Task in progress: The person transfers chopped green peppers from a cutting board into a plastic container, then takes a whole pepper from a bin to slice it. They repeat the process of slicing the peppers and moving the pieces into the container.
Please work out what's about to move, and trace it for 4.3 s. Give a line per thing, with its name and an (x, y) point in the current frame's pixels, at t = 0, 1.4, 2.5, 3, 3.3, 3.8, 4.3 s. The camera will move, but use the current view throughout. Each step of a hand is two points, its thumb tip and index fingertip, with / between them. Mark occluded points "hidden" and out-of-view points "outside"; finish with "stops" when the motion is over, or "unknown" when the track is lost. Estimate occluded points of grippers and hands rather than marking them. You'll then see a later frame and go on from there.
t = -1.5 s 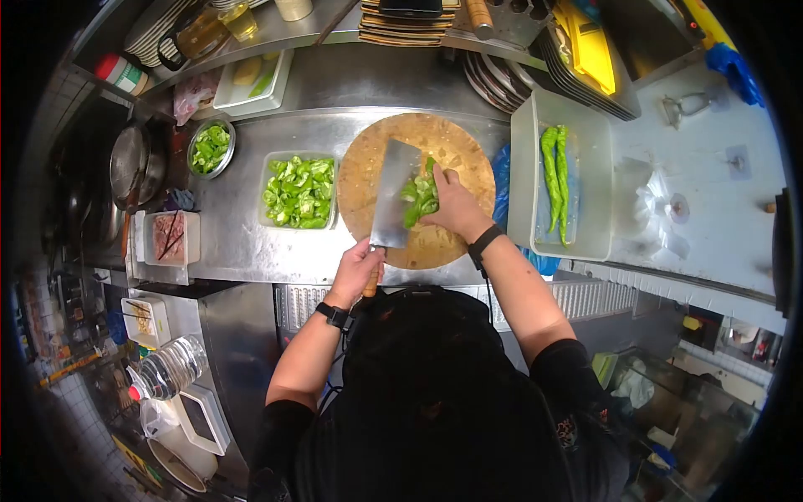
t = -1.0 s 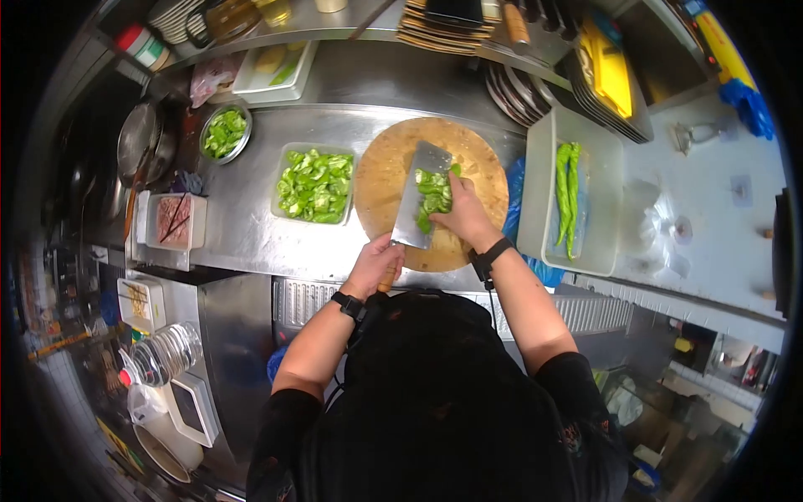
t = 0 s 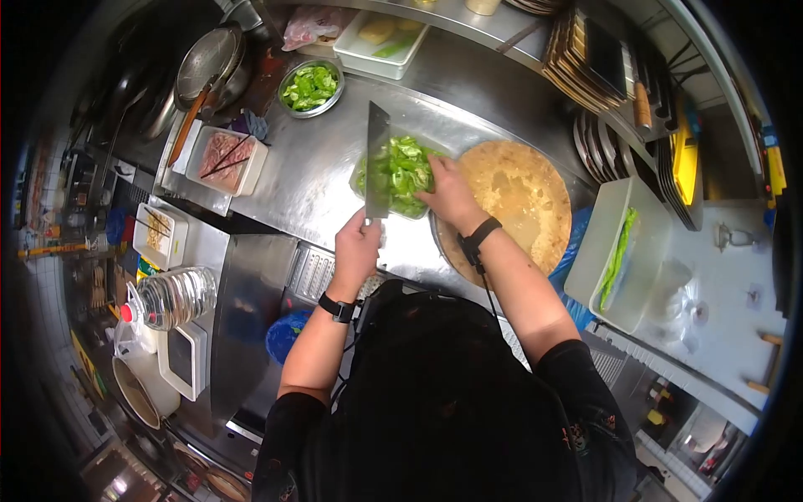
cleaver with wooden handle: (376, 169) (501, 235) (512, 214) (515, 221) (553, 225) (535, 225) (534, 226)
thick green pepper: (615, 257) (616, 245) (556, 255) (562, 257) (560, 259) (555, 260) (544, 257)
left hand: (380, 223)/(381, 209) (470, 275)/(472, 262) (454, 261)/(486, 231) (449, 259)/(486, 235) (481, 262)/(521, 241) (467, 264)/(508, 242) (466, 268)/(504, 246)
right hand: (419, 193)/(431, 153) (606, 277)/(604, 258) (560, 273)/(559, 256) (570, 272)/(565, 260) (570, 269)/(557, 264) (556, 273)/(550, 268) (543, 282)/(555, 272)

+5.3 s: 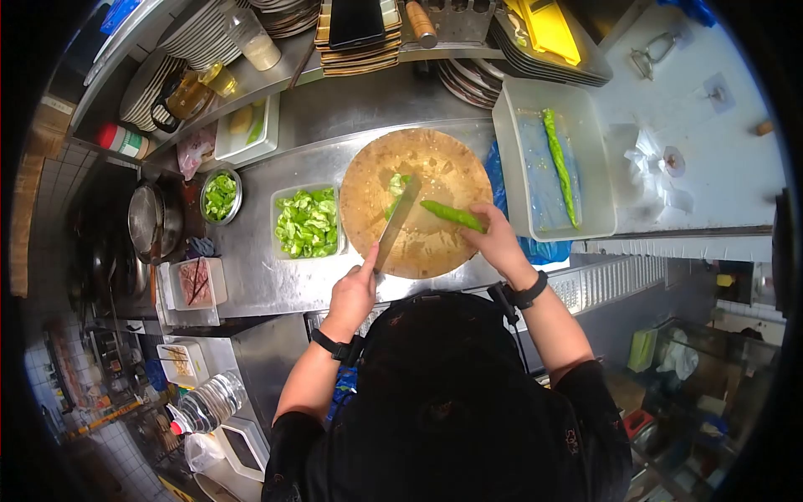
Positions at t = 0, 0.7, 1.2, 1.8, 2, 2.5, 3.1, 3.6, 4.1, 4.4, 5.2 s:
cleaver with wooden handle: (397, 223) (416, 222) (417, 219) (419, 222) (421, 220) (418, 223) (435, 227) (423, 229) (431, 231) (364, 224) (403, 214)
thick green pepper: (453, 216) (457, 209) (456, 211) (454, 215) (452, 217) (451, 210) (448, 211) (453, 217) (419, 198) (420, 201) (413, 194)
left hand: (372, 276)/(377, 242) (375, 284)/(395, 248) (378, 282)/(396, 246) (380, 284)/(395, 251) (381, 284)/(397, 251) (376, 288)/(394, 253) (383, 289)/(407, 255) (385, 284)/(397, 249) (399, 274)/(406, 238) (362, 276)/(340, 247) (394, 257)/(383, 227)
right hand: (470, 228)/(474, 211) (480, 222)/(485, 215) (471, 222)/(479, 219) (474, 241)/(469, 233) (473, 241)/(468, 232) (471, 223)/(474, 221) (465, 216)/(470, 217) (467, 221)/(468, 217) (466, 219)/(468, 219) (447, 229)/(456, 192) (426, 223)/(425, 172)

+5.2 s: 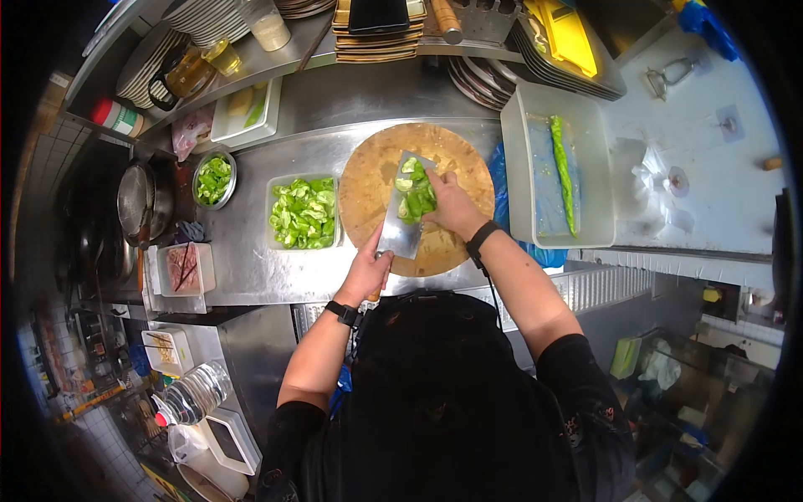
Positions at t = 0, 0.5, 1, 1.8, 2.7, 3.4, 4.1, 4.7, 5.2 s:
cleaver with wooden handle: (405, 211) (349, 217) (261, 240) (257, 216) (252, 248) (411, 211) (358, 170) (384, 180) (425, 180)
thick green pepper: (415, 191) (354, 191) (268, 214) hidden hidden hidden hidden hidden hidden
long thin green pepper: (563, 173) (563, 173) (563, 173) (563, 173) (563, 173) (563, 171) (583, 172) (451, 224) (452, 221)
left hand: (393, 254)/(384, 223) (348, 265)/(332, 236) (271, 282)/(251, 258) (277, 285)/(257, 261) (277, 308)/(253, 288) (381, 274)/(383, 244) (354, 217)/(344, 188) (358, 246)/(365, 209) (367, 246)/(393, 210)
right hand: (427, 221)/(429, 169) (377, 216)/(362, 166) (288, 232)/(269, 190) (446, 226)/(449, 205) (297, 233)/(292, 207) (569, 199)/(555, 185) (585, 188)/(583, 173) (461, 224)/(452, 219) (461, 230)/(457, 218)

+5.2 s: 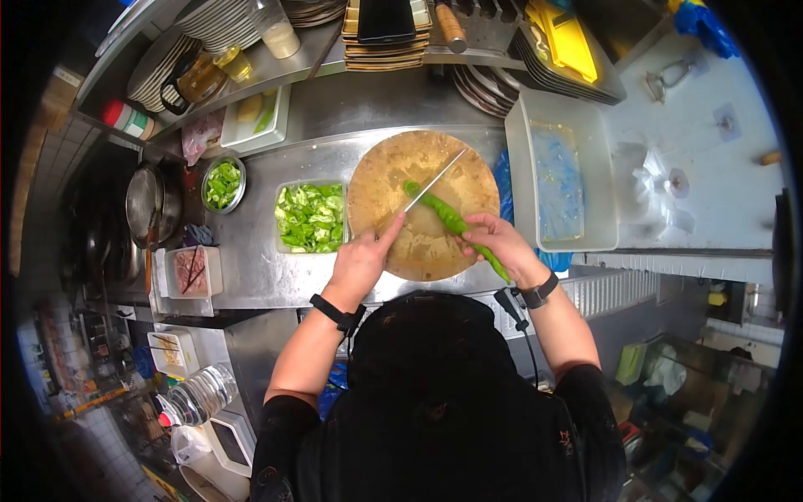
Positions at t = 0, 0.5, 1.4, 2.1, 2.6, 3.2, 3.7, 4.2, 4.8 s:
cleaver with wooden handle: (432, 184) (429, 187) (417, 205) (428, 209) (429, 218) (450, 213) (455, 218) (414, 214) (433, 223)
left hand: (375, 249)/(401, 214) (378, 252)/(401, 217) (372, 267)/(394, 231) (379, 268)/(404, 234) (377, 276)/(403, 243) (390, 277)/(412, 245) (389, 281)/(416, 249) (381, 275)/(391, 243) (379, 287)/(403, 253)
right hand: (467, 233)/(463, 222) (479, 225)/(469, 230) (465, 242)/(469, 231) (488, 251)/(483, 241) (484, 245)/(484, 237) (488, 239)/(491, 229) (483, 236)/(493, 238) (479, 247)/(478, 239) (479, 251)/(474, 243)

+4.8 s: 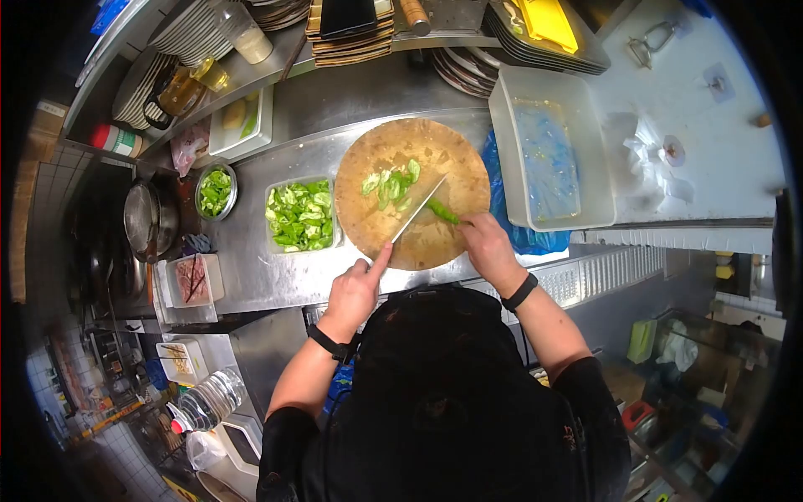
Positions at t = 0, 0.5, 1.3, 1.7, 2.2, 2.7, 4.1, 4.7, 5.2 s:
cleaver with wooden handle: (418, 211) (409, 214) (437, 216) (411, 211) (399, 226) (411, 213) (350, 213) (399, 207) (391, 205)
long thin green pepper: (443, 212) (446, 206) (439, 208) (442, 209) (445, 205) (445, 211) (403, 189) (406, 188) (390, 186)
left hand: (369, 279)/(389, 244) (370, 278)/(385, 243) (382, 280)/(403, 246) (373, 273)/(384, 241) (365, 269)/(370, 235) (381, 259)/(383, 225) (348, 257)/(330, 233) (385, 247)/(378, 218) (381, 248)/(369, 221)
right hand: (467, 236)/(461, 227) (467, 221)/(471, 216) (461, 222)/(463, 221) (464, 218)/(464, 218) (467, 212)/(462, 209) (467, 214)/(463, 211) (426, 218)/(441, 171) (392, 206)/(423, 158) (380, 202)/(401, 154)

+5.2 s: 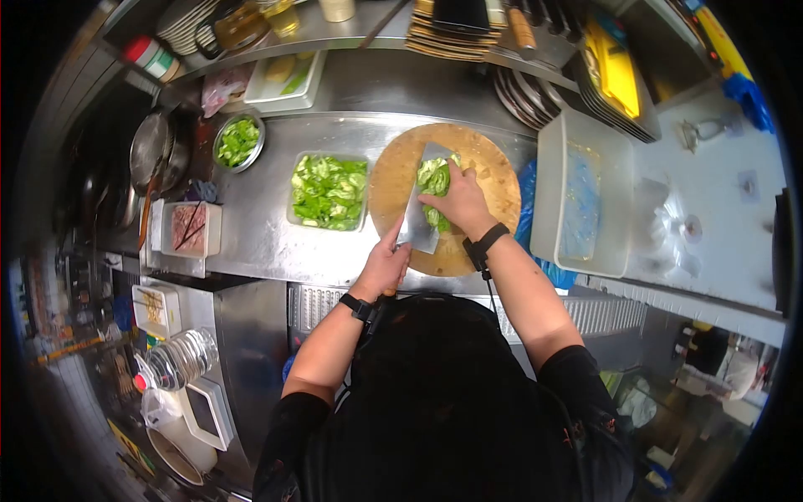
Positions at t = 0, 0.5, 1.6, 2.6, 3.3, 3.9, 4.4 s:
cleaver with wooden handle: (424, 206) (318, 207) (353, 167) (421, 172) stops
long thin green pepper: (435, 188) (310, 186) hidden hidden hidden hidden hidden
clear plastic container of chopped peppers: (329, 192) (329, 192) (329, 192) (329, 192) (337, 190) (330, 202) (313, 203)
left hand: (412, 247)/(404, 216) (316, 257)/(295, 228) (324, 255)/(326, 218) (337, 202)/(324, 172) (282, 211)/(274, 194) (270, 220)/(268, 202) (265, 228)/(252, 203)
right hand: (421, 201)/(453, 160) (302, 208)/(313, 153) (405, 192)/(419, 167) (475, 203)/(477, 199) (339, 188)/(347, 181) (335, 236)/(343, 228) (306, 239)/(305, 217)

